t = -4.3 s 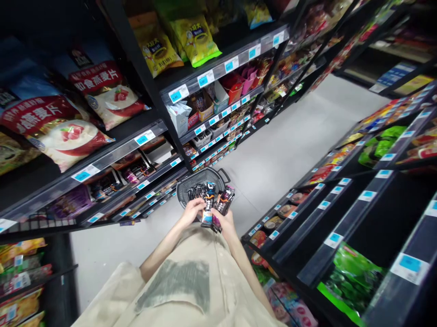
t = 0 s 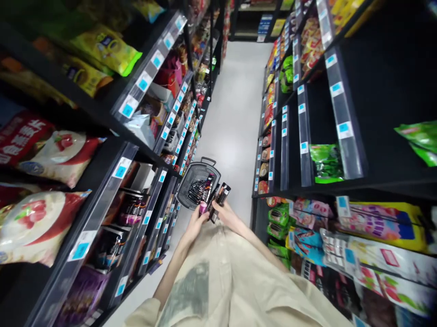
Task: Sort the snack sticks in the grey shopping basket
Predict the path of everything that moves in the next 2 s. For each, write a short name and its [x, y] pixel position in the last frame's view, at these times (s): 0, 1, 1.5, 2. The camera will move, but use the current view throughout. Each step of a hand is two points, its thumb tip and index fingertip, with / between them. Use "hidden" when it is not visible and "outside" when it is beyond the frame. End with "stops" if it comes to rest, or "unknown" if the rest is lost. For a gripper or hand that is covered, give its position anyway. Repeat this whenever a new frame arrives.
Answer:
bunch of dark snack sticks: [219, 201] [249, 193] [253, 196] hidden
black and magenta snack stick: [206, 195] [238, 194] [239, 193] [250, 192]
left hand: [210, 212]/[208, 208] [238, 213]/[242, 203] [236, 208]/[237, 195] [252, 206]/[245, 195]
right hand: [211, 202]/[210, 200] [243, 193]/[241, 191] [249, 192]/[246, 191] unknown

